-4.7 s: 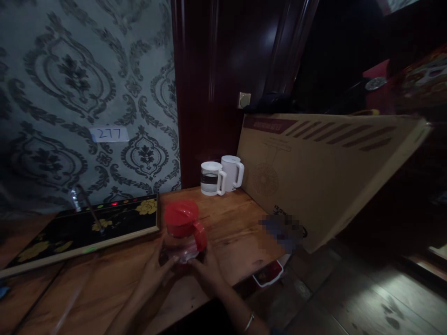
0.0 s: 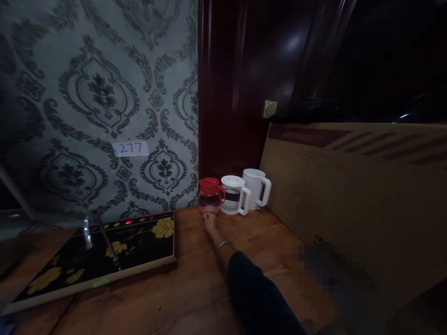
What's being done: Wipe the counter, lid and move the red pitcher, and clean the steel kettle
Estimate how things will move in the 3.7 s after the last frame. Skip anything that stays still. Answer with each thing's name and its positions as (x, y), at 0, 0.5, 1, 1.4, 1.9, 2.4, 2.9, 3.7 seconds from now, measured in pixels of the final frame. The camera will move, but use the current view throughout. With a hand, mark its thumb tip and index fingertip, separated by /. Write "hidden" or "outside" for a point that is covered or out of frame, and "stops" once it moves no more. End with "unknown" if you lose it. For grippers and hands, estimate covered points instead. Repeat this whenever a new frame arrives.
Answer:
blue cloth: outside outside outside outside outside outside outside (160, 333)
right hand: (201, 213)/(202, 215) (203, 252)/(203, 249) (206, 326)/(203, 318) (206, 326)/(202, 320) (208, 320)/(203, 316) (199, 322)/(202, 284) outside outside/(164, 304)

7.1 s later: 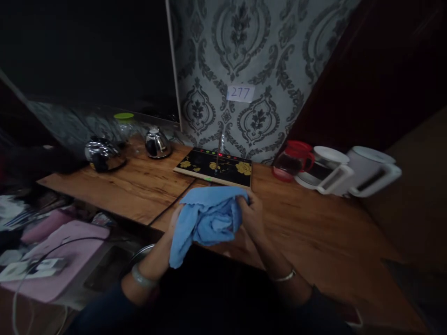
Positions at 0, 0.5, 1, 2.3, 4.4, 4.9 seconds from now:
blue cloth: (207, 218) (227, 221) (253, 222) (262, 225) (135, 183) (135, 183)
steel gooseneck kettle with hinged lid: (158, 143) (158, 143) (158, 143) (158, 143) (148, 150) (141, 148)
right hand: (235, 195)/(231, 196) (255, 195)/(255, 185) (278, 204)/(273, 201) (250, 212)/(242, 201) unknown

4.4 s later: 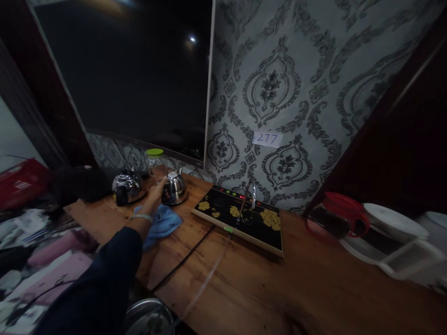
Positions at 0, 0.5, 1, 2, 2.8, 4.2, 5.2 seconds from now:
steel gooseneck kettle with hinged lid: (174, 189) (170, 192) (197, 288) (265, 300) (259, 285) (263, 289) (258, 283)
left hand: (168, 177)/(167, 187) (157, 178)/(155, 192) (173, 257)/(152, 290) (248, 301)/(240, 325) (240, 284)/(236, 270) (262, 282)/(254, 249) (246, 296)/(237, 257)

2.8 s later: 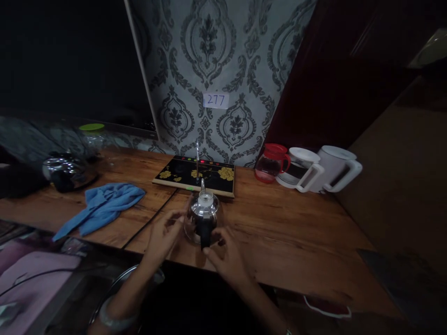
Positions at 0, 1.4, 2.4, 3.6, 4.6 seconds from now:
steel gooseneck kettle with hinged lid: (203, 217) (207, 219) (206, 217) (200, 207) (199, 207)
left hand: (188, 219)/(188, 214) (207, 216)/(201, 196) (199, 229)/(190, 206) (194, 224)/(181, 206) (195, 225)/(182, 206)
right hand: (207, 248)/(210, 237) (221, 203)/(223, 209) (223, 207)/(221, 208) (222, 190)/(219, 195) (218, 213)/(222, 198)

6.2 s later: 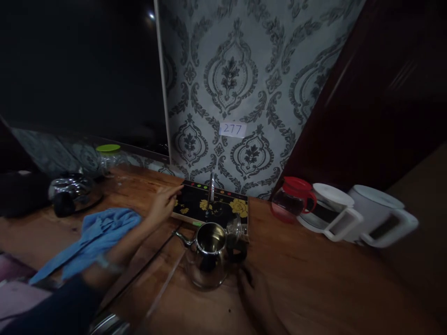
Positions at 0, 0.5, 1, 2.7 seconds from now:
left hand: (174, 194)/(183, 186) (191, 185)/(196, 186) (193, 185)/(194, 187) (195, 186)/(198, 185)
right hand: (240, 268)/(231, 263) (239, 267)/(234, 274) (239, 266)/(233, 272) (241, 268)/(233, 269)

